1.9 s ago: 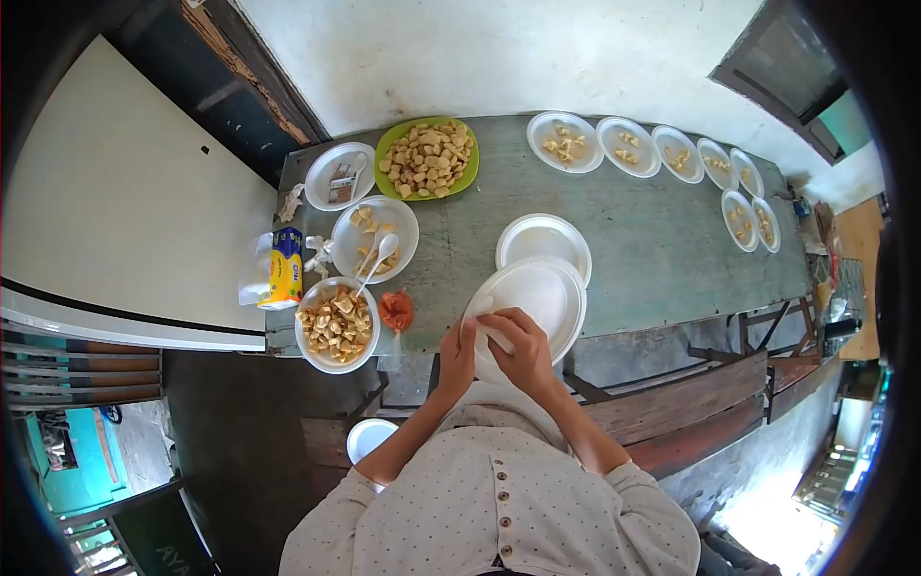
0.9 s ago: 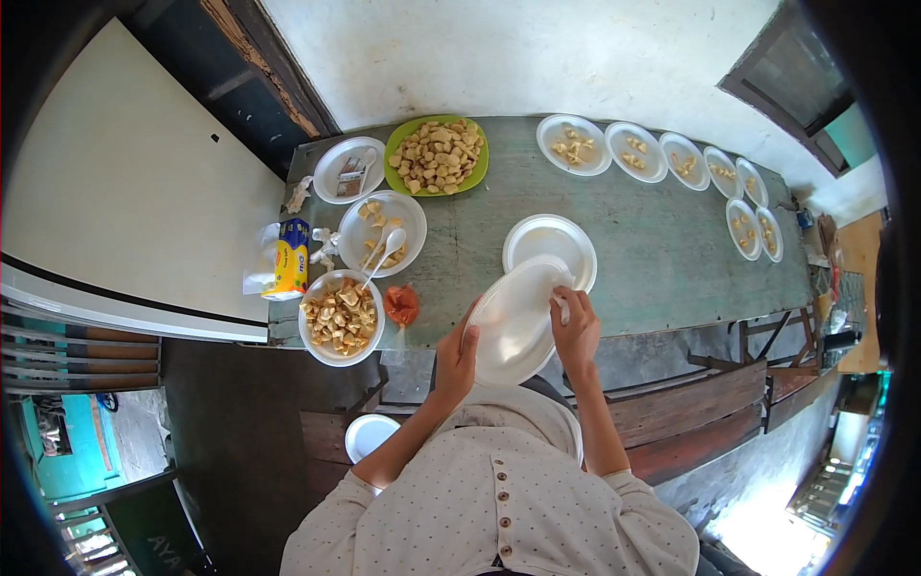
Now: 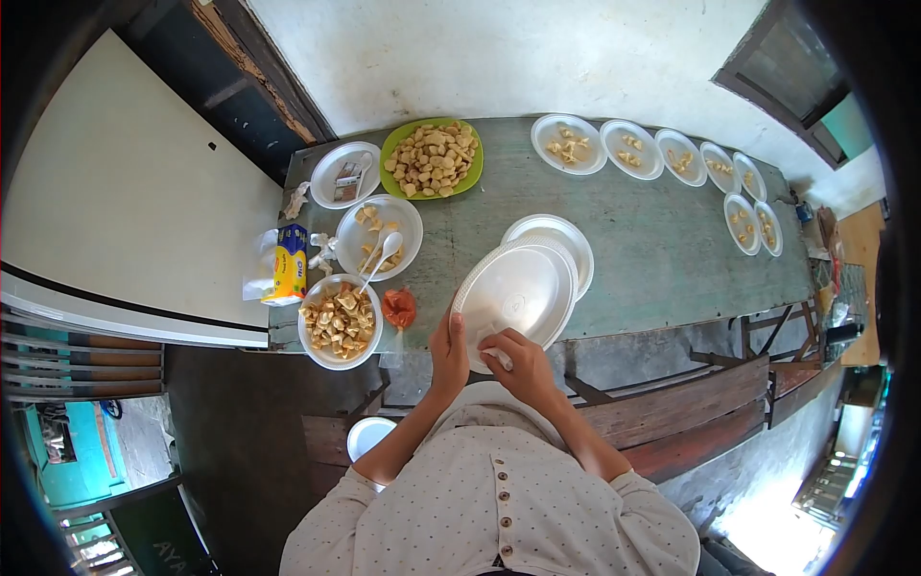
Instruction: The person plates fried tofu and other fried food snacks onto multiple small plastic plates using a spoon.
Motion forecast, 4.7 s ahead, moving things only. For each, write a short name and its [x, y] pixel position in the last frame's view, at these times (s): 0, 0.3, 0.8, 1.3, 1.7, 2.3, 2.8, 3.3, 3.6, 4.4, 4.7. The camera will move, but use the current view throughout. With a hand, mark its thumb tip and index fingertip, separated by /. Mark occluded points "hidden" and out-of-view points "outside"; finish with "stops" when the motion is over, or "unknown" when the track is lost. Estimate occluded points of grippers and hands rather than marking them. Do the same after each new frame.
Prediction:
white plastic plate: [514, 305] [511, 299] [494, 290] [489, 293] [492, 293] [483, 293] [497, 272] [499, 272] [494, 274] [486, 279] [498, 286]
crumpled white tissue: [485, 341] [514, 302] [484, 315] [517, 282] [491, 314] [498, 326] [519, 275] [518, 283] [512, 290] [493, 296] [458, 329]
left hand: [453, 313]/[469, 318] [451, 308]/[468, 312] [433, 312]/[446, 302] [424, 313]/[432, 297] [419, 312]/[442, 310] [421, 311]/[430, 296] [435, 288]/[445, 288] [434, 287]/[441, 283] [425, 288]/[433, 284] [414, 299]/[413, 285] [421, 303]/[446, 301]
right hand: [487, 357]/[489, 350] [520, 315]/[520, 308] [496, 329]/[493, 323] [519, 299]/[517, 290] [500, 334]/[493, 329] [507, 335]/[501, 333] [524, 295]/[519, 288] [521, 302]/[517, 294] [517, 306]/[513, 300] [501, 309]/[492, 292] [471, 341]/[461, 329]

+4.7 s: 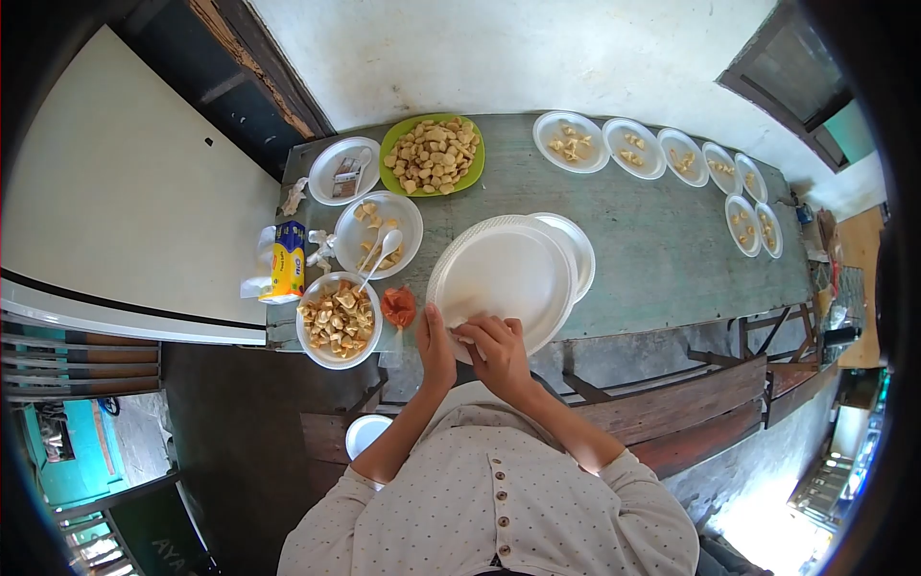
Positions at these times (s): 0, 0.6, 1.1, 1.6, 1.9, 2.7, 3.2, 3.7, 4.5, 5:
white plastic plate: [501, 288] [523, 314] [495, 291] [416, 267] [422, 267] [465, 287] [469, 287] [468, 276] [461, 287] [490, 290]
white plastic plate with sauce film: [553, 258] [553, 258] [553, 258] [553, 258] [532, 249] [514, 209] stops
crumpled white tissue: [460, 331] [487, 335] [505, 337] [592, 308] [567, 302] [553, 271] [506, 283] [455, 293] [534, 277] hidden
left hand: [423, 304]/[448, 302] [474, 309]/[477, 295] [439, 292]/[445, 290] [370, 280]/[379, 276] [387, 275]/[382, 266] [426, 290]/[417, 290] [438, 316]/[416, 292] [446, 283]/[460, 290] [424, 272]/[416, 263] [455, 272]/[427, 261]
right hand: [473, 343]/[463, 331] [526, 273]/[523, 269] [505, 341]/[500, 334] [595, 286]/[599, 287] [562, 282]/[565, 290] [552, 251]/[554, 259] [508, 288]/[506, 272] [449, 296]/[441, 278] [533, 279]/[536, 265] [523, 284]/[508, 275]

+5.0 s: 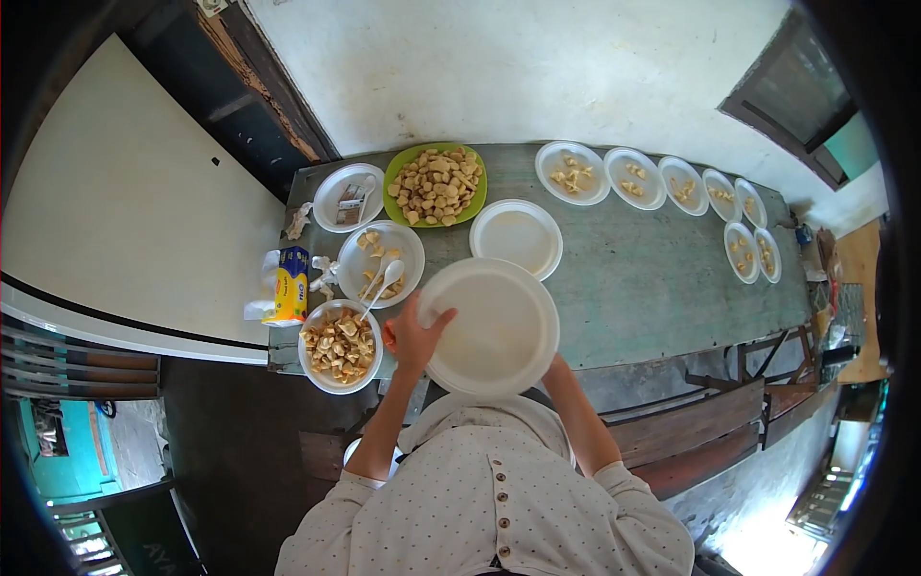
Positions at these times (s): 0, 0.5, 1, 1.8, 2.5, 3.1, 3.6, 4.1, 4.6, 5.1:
white plastic plate: [488, 327] [513, 366] [504, 379] [490, 395] [503, 351] [499, 352] [499, 352] [494, 348] stops
crumpled white tissue: hidden hidden hidden [549, 350] [571, 361] [473, 389] [428, 383] [434, 385] stops
left hand: [454, 310]/[428, 297] [490, 342]/[471, 320] [479, 359]/[460, 338] [464, 383]/[442, 362] [476, 341]/[460, 317] [466, 355]/[476, 352] [395, 352]/[416, 363] [403, 355]/[424, 364] stops
right hand: [521, 321]/[507, 311] [555, 333]/[541, 322] [553, 345]/[539, 335] [558, 356]/[556, 340] [578, 360]/[580, 344] [477, 384]/[474, 360] [551, 354]/[560, 332] [544, 350]/[549, 330] stops

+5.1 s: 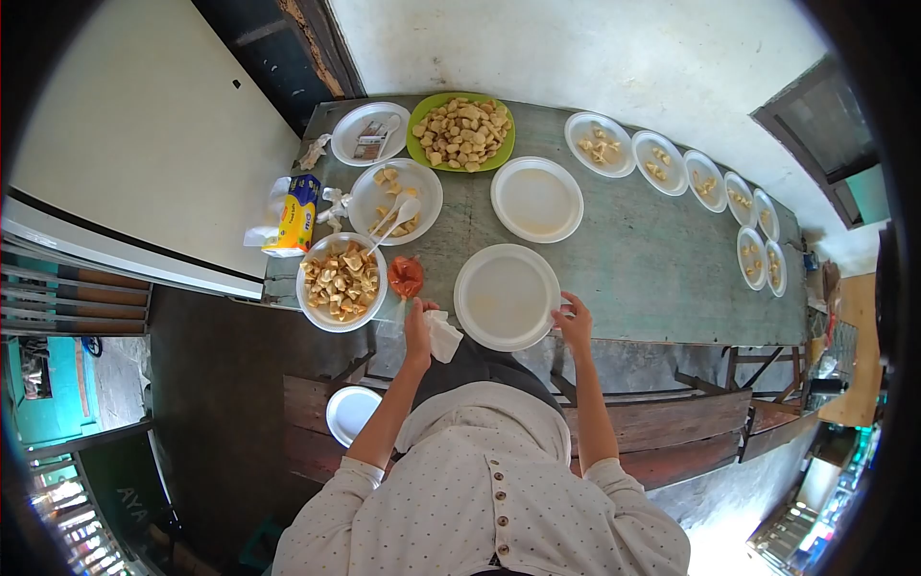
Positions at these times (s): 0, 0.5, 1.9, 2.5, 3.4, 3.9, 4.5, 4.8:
crumpled white tissue: [443, 336] [443, 337] [435, 340] [443, 334] [464, 288] [457, 273] [414, 271] [414, 271]
plastic bag of red sauce: [406, 276] [406, 276] [406, 276] [406, 276] [404, 276] [401, 281] [389, 301] [477, 297]
left hand: [413, 298]/[434, 309] [413, 300]/[434, 311] [413, 295]/[430, 314] [444, 302]/[433, 310] [421, 290]/[392, 280] [405, 292]/[392, 286] [391, 315]/[383, 309] [479, 319]/[470, 308]
right hand: [554, 312]/[562, 292] [555, 313]/[562, 296] [566, 316]/[573, 299] [524, 317]/[529, 294] [466, 294]/[470, 285] [454, 290]/[457, 273] [427, 276]/[428, 257] [512, 273]/[473, 266]

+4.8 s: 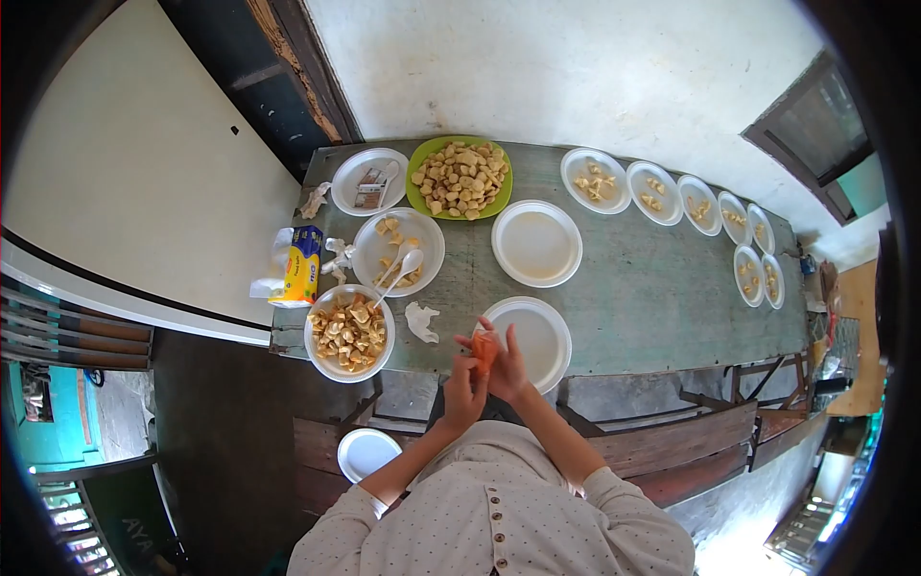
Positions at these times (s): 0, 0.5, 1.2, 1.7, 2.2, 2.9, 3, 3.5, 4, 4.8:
plastic bag of red sauce: [484, 350] [555, 372] [571, 379] [573, 374] [560, 364] [525, 342] [524, 342] [514, 342] stops
left hand: [486, 371]/[478, 361] [497, 347]/[495, 346] [502, 255]/[503, 260] [523, 259]/[526, 261] [489, 280]/[492, 280] [466, 341]/[461, 338] [468, 343]/[462, 338] [479, 347]/[462, 336] stops
right hand: [516, 325]/[478, 319] [578, 359]/[551, 357] [594, 368]/[572, 360] [596, 363]/[574, 354] [572, 349]/[556, 349] [524, 335]/[532, 331] [521, 336]/[529, 331] [511, 336]/[519, 331] stops

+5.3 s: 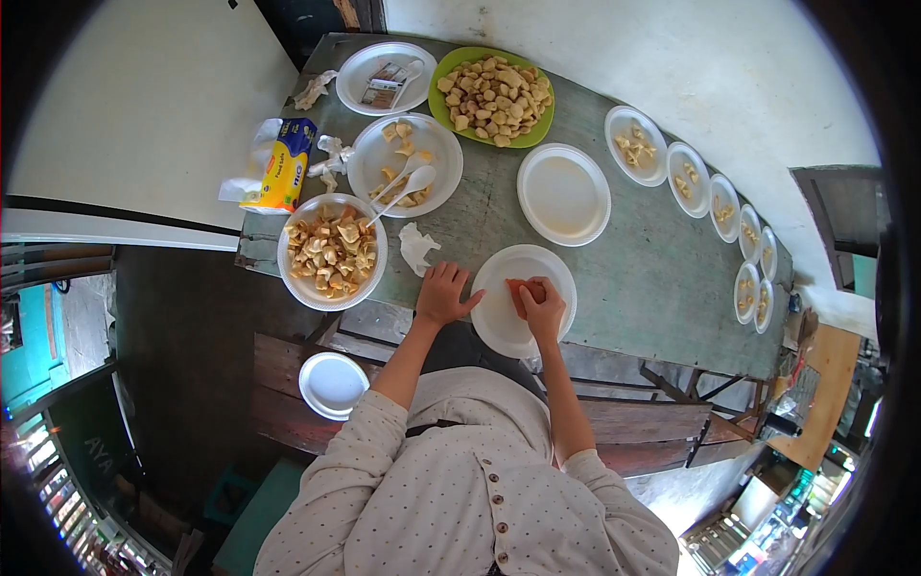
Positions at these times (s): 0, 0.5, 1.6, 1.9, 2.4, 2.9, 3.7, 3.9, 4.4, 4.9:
plastic bag of red sauce: [524, 294] [524, 294] [523, 293] [528, 297] [559, 337] stops
right hand: [526, 287]/[531, 281] [527, 288]/[531, 282] [526, 288]/[532, 282] [532, 291]/[538, 284] [562, 330]/[568, 326] [556, 333]/[562, 328] stops

